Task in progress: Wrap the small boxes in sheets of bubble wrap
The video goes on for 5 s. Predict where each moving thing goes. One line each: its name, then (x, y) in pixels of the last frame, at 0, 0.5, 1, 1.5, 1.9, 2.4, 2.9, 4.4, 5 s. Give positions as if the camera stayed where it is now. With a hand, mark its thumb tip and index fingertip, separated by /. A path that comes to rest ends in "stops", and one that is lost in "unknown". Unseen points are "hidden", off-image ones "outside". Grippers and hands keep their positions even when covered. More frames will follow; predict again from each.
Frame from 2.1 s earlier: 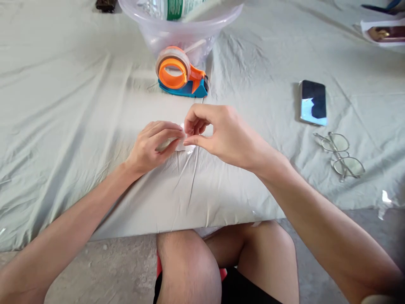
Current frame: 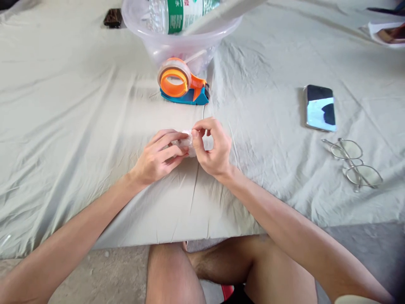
left hand: (183, 150)/(181, 157) (180, 147)/(183, 152) (187, 148)/(181, 154) (184, 143)/(191, 132) (184, 144)/(195, 133) (192, 153)/(184, 121) (189, 152)/(182, 120) (184, 143)/(186, 133) (185, 145)/(187, 136)
right hand: (193, 131)/(192, 136) (190, 136)/(184, 134) (187, 137)/(184, 136) (185, 133)/(180, 131) (194, 131)/(183, 125) (212, 117)/(199, 116) (187, 140)/(183, 133) (195, 134)/(192, 138) (188, 139)/(186, 132)

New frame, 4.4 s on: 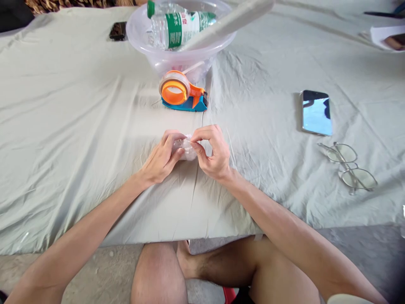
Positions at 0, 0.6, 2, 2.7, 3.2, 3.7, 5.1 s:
clear bubble wrap sheet: (187, 148) (188, 148) (188, 147) (188, 148) (188, 147) (189, 148) (191, 168)
strip of clear tape: hidden hidden (204, 149) (254, 227) (258, 229) (250, 238) (250, 238)
left hand: (183, 148)/(186, 138) (185, 150)/(186, 141) (181, 145)/(187, 137) (182, 147)/(186, 137) (182, 150)/(185, 137) (182, 150)/(186, 137) (192, 169)/(188, 160)
right hand: (193, 140)/(190, 143) (187, 145)/(184, 138) (218, 144)/(213, 145) (241, 213)/(248, 206) (247, 229)/(250, 232) (245, 217)/(238, 175) (187, 162)/(173, 143)

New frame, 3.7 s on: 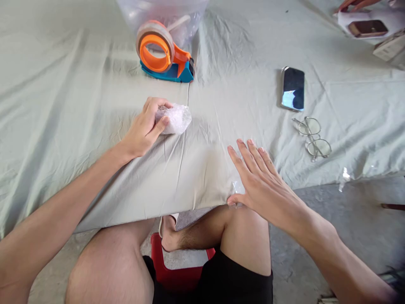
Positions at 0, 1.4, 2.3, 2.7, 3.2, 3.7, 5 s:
clear bubble wrap sheet: (175, 120) (179, 140) (170, 121) (175, 124) (171, 127) (171, 133) (172, 129)
small white box with red logo: hidden hidden (170, 100) (170, 100) (170, 100) (173, 104) (214, 91)
left hand: (168, 120)/(172, 108) (179, 142)/(175, 131) (161, 119)/(152, 124) (153, 126)/(172, 122) (135, 109)/(142, 117) (144, 108)/(149, 111) (154, 126)/(154, 111)
right hand: (229, 188)/(225, 146) (174, 135)/(157, 110) (174, 118)/(171, 107) (184, 105)/(183, 110) (175, 116)/(198, 124) (176, 115)/(172, 94) (212, 95)/(215, 72)

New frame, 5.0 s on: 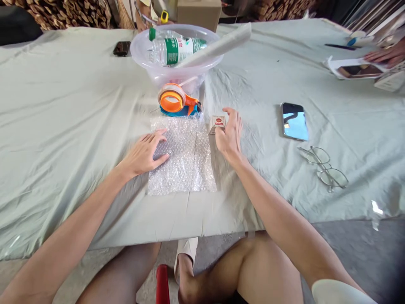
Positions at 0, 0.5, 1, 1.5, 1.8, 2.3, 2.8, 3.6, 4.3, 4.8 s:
small white box with red logo: (218, 125) (217, 128) (218, 127) (218, 127) (218, 127) (211, 126) (181, 144) (181, 144) (180, 139) (180, 138)
left hand: (167, 153)/(168, 141) (169, 153)/(171, 137) (165, 151)/(166, 135) (178, 147)/(178, 130) (174, 142)/(176, 128) (181, 152)/(179, 132) (186, 158)/(179, 130) (152, 120)/(171, 124) (161, 127)/(170, 123) (158, 140)/(155, 127)
right hand: (217, 128)/(219, 111) (212, 131)/(207, 107) (191, 141)/(180, 132) (191, 143)/(180, 131) (179, 155)/(180, 130) (208, 132)/(207, 114) (181, 152)/(171, 135) (187, 147)/(184, 121) (181, 146)/(177, 128) (181, 147)/(178, 128)

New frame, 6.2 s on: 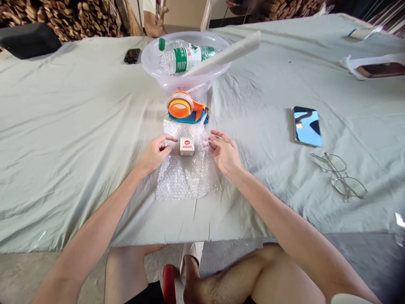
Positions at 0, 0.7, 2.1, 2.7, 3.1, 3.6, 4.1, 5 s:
clear bubble wrap sheet: (187, 165) (177, 165) (183, 154) (189, 157) (189, 157) (188, 159) (192, 161) (190, 170)
left hand: (173, 147)/(177, 144) (177, 146)/(177, 140) (175, 142)/(176, 136) (179, 145)/(181, 139) (183, 148)/(184, 140) (181, 143)/(186, 142) (184, 143)/(171, 127) (186, 148)/(178, 130)
right hand: (208, 136)/(209, 133) (185, 160)/(185, 153) (190, 158)/(181, 151) (190, 152)/(182, 149) (180, 166)/(182, 152) (193, 146)/(186, 149) (192, 143)/(195, 139) (191, 149)/(187, 144)

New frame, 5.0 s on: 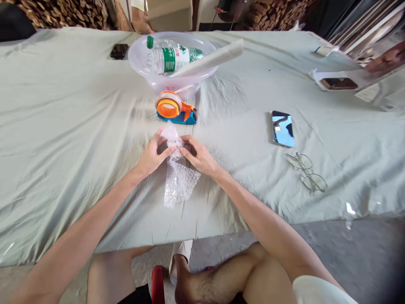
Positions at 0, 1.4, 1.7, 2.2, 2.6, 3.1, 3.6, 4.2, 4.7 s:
clear bubble wrap sheet: (178, 170) (177, 164) (174, 161) (177, 150) (177, 149) (175, 145) (178, 144) (180, 153) (179, 148)
left hand: (176, 148)/(168, 130) (173, 160)/(183, 146) (179, 158)/(178, 153) (183, 154)/(175, 154) (179, 149)/(173, 136) (175, 149)/(170, 148) (180, 155)/(180, 145) (184, 160)/(178, 145) (179, 158)/(175, 138)
right hand: (181, 149)/(177, 144) (179, 157)/(179, 155) (177, 159)/(184, 159) (183, 153)/(187, 156) (182, 154)/(184, 154) (180, 155)/(178, 154) (181, 152)/(180, 150) (178, 156)/(177, 144) (184, 156)/(175, 139)

